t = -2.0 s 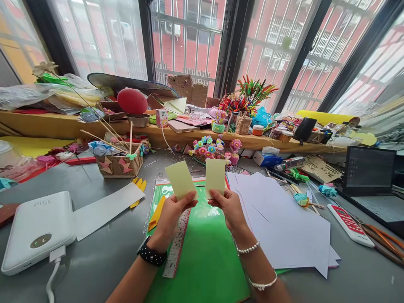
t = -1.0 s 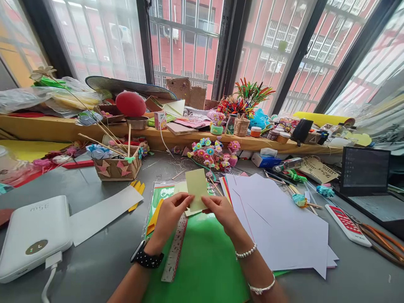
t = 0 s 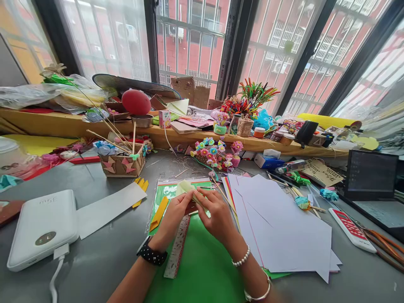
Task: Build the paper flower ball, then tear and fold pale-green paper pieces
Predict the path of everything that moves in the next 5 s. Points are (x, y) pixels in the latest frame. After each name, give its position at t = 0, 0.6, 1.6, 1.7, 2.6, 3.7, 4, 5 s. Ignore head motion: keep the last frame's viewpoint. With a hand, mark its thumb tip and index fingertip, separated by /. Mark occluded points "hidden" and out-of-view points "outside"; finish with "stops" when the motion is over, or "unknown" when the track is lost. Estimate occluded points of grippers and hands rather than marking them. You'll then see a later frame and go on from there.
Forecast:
pale-green paper piece: (191, 192) (207, 216) (202, 204) (201, 202) (209, 203) (204, 202) (203, 201) (207, 208)
left hand: (197, 192)/(202, 195) (209, 208)/(212, 212) (203, 199)/(206, 200) (201, 197)/(203, 197) (200, 206)/(206, 201) (198, 203)/(203, 201) (199, 199)/(201, 199) (200, 199)/(203, 197)
right hand: (199, 206)/(193, 191) (207, 197)/(204, 199) (206, 198)/(204, 198) (205, 200)/(203, 202) (202, 205)/(202, 202) (206, 202)/(203, 203) (210, 193)/(205, 195) (206, 198)/(203, 200)

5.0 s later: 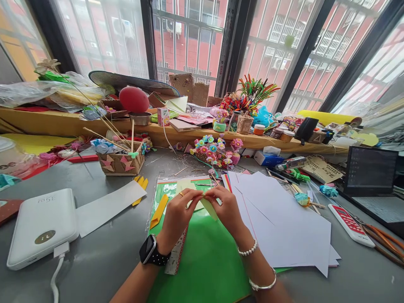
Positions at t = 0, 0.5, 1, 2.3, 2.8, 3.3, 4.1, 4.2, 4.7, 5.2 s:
pale-green paper piece: (207, 205) (203, 203) (192, 189) (202, 218) (206, 209) (205, 192) (196, 193) (194, 192) (199, 196) (201, 211)
left hand: (200, 197)/(203, 194) (199, 196)/(202, 197) (179, 183)/(180, 182) (204, 200)/(203, 207) (208, 206)/(210, 208) (202, 195)/(201, 197) (199, 196)/(198, 196) (197, 194)/(196, 194) (201, 196)/(200, 199) (205, 197)/(204, 200)
right hand: (206, 196)/(203, 197) (204, 198)/(201, 199) (217, 190)/(215, 192) (206, 197)/(206, 200) (212, 189)/(211, 193) (215, 187)/(216, 188) (204, 199)/(203, 203) (208, 196)/(207, 200) (205, 197)/(206, 202) (204, 196)/(205, 200)

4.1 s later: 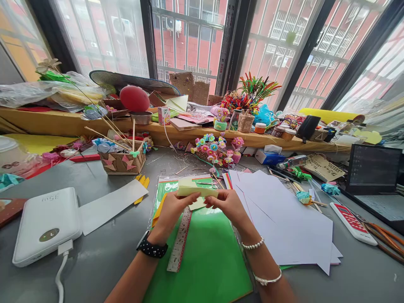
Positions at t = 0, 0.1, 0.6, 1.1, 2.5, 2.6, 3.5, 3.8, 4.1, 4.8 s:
pale-green paper piece: (198, 192) (195, 190) (200, 195) (202, 209) (205, 214) (204, 216) (204, 217) (205, 217) (200, 216) (200, 213)

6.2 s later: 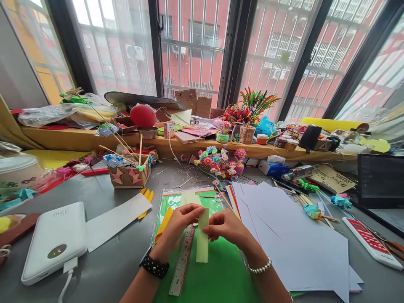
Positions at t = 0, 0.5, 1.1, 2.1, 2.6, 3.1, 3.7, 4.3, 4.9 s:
pale-green paper piece: (203, 235) (207, 223) (207, 225) (205, 214) (214, 208) (212, 210) (207, 216) (205, 222) (207, 228)
left hand: (205, 209)/(206, 213) (206, 208)/(208, 213) (209, 211)/(207, 219) (210, 214)/(206, 224) (217, 227)/(215, 232) (212, 213)/(211, 216) (210, 211)/(209, 213) (212, 211)/(216, 219) (212, 213)/(213, 220)
right hand: (204, 230)/(208, 236) (206, 216)/(210, 221) (207, 214)/(213, 221) (209, 209)/(213, 213) (218, 200)/(220, 207) (215, 203)/(218, 209) (208, 209)/(212, 214) stops

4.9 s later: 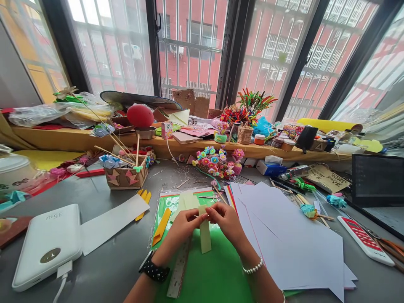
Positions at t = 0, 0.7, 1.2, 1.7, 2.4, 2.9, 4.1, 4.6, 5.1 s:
pale-green paper piece: (205, 229) (200, 219) (202, 212) (203, 221) (205, 216) (204, 226) (201, 228) (199, 226) (199, 231)
left hand: (210, 214)/(211, 221) (202, 208)/(200, 219) (205, 208)/(207, 212) (203, 206)/(204, 204) (201, 206)/(206, 202) (203, 207)/(207, 210) (205, 210)/(207, 210) (204, 207)/(209, 213) (207, 211)/(206, 209)
right hand: (206, 209)/(209, 217) (197, 225)/(198, 207) (204, 218)/(198, 205) (202, 214)/(200, 208) (209, 207)/(204, 205) (211, 209)/(206, 203) (207, 209)/(202, 207) (206, 213)/(206, 206) (207, 215)/(206, 207)

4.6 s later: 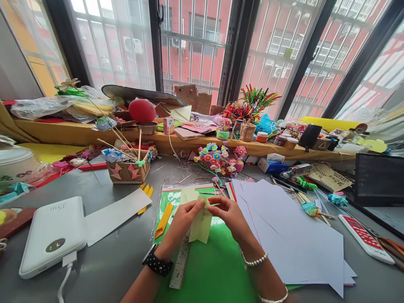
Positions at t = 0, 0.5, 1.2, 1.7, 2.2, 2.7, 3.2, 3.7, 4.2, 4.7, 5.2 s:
pale-green paper piece: (201, 221) (201, 225) (202, 229) (201, 230) (201, 229) (201, 229) (201, 191) (203, 191) (199, 192) (207, 194) (207, 193)
left hand: (207, 202)/(211, 208) (209, 206)/(208, 204) (212, 212)/(207, 202) (211, 213)/(204, 203) (210, 209)/(202, 200) (212, 210)/(204, 197) (207, 204)/(199, 195) (202, 201)/(194, 193) (201, 201)/(191, 193) (204, 205)/(196, 193) (209, 213)/(200, 195)
right hand: (208, 208)/(208, 201) (209, 210)/(208, 202) (210, 208)/(210, 212) (210, 205)/(210, 211) (210, 205)/(212, 215) (210, 205)/(213, 210) (214, 198)/(217, 203) (208, 205)/(209, 212) (217, 204)/(211, 192) (208, 213)/(206, 212) (209, 208)/(208, 209)

